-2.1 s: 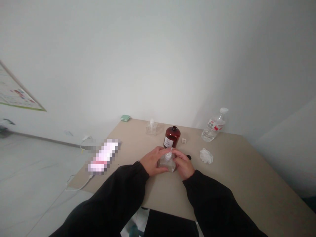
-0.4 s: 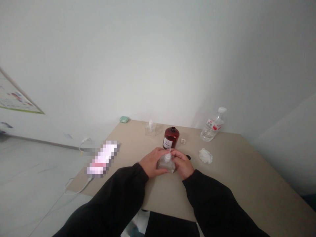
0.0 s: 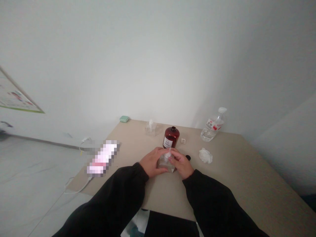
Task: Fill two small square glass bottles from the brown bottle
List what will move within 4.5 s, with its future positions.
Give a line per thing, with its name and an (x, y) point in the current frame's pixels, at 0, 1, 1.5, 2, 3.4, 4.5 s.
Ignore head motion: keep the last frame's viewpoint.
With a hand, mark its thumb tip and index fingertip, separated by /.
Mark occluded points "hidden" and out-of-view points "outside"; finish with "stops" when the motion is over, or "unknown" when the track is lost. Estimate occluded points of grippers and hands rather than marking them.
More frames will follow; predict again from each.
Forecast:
small square glass bottle: (166, 165) (166, 164) (166, 163) (175, 158) (170, 126) (165, 130)
white nozzle cap: (168, 156) (168, 155) (169, 155) (180, 147) (171, 122) (168, 125)
left hand: (167, 172)/(170, 151) (169, 171)/(171, 150) (170, 170)/(171, 150) (156, 151)/(153, 139) (159, 150)/(156, 140) (161, 152)/(158, 142)
right hand: (168, 157)/(164, 153) (166, 157)/(163, 152) (166, 156)/(164, 152) (176, 150)/(175, 146) (168, 121)/(170, 121) (182, 132)/(180, 125)

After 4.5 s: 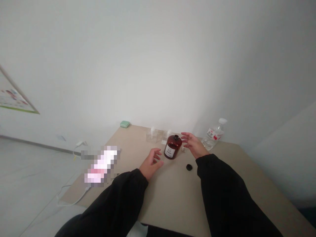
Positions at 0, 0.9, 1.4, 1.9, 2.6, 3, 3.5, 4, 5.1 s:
small square glass bottle: (152, 136) (152, 136) (152, 136) (155, 146) (161, 164) (163, 170) (165, 169) (165, 171) (165, 172)
white nozzle cap: (153, 130) (153, 130) (153, 130) (156, 139) (161, 158) (165, 162) (167, 162) stops
left hand: (163, 161)/(160, 150) (157, 144)/(148, 133) (158, 140)/(147, 130) unknown
right hand: (184, 141)/(182, 134) (170, 149)/(178, 137) (170, 150)/(178, 137) (170, 150)/(179, 137) (170, 150)/(180, 136) (186, 150)/(183, 146) (168, 170)/(169, 162) (166, 166)/(166, 163) (169, 165)/(171, 155)

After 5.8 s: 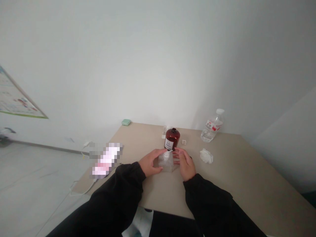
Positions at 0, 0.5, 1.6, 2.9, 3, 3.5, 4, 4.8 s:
right hand: (180, 150)/(175, 149) (180, 150)/(176, 151) (169, 157)/(168, 154) (167, 157)/(166, 152) (166, 158)/(166, 152) (169, 156)/(166, 151) (168, 157)/(167, 150) (167, 157)/(167, 151)

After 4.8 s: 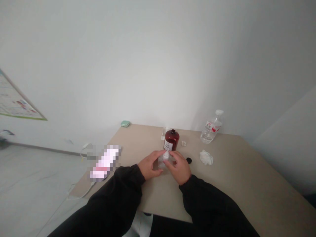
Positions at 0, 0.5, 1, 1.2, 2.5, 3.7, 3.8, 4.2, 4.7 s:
white nozzle cap: (166, 155) (168, 155) (173, 151) (173, 150) (199, 145) (195, 145) stops
left hand: (161, 171)/(166, 151) (162, 173)/(160, 145) stops
right hand: (166, 159)/(166, 152) (165, 158)/(166, 154) (172, 152)/(170, 151) (173, 152)/(171, 149) (200, 148)/(195, 142) (196, 147)/(195, 141) (199, 146)/(197, 141) (198, 145)/(196, 141) (168, 144)/(177, 132)

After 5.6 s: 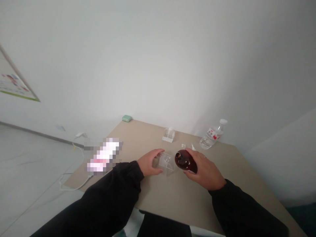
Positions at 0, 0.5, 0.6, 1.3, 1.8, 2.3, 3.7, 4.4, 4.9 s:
right hand: (186, 169)/(184, 150) (186, 170)/(180, 151) (186, 169)/(180, 151) (186, 168)/(179, 151) (187, 167)/(178, 151) stops

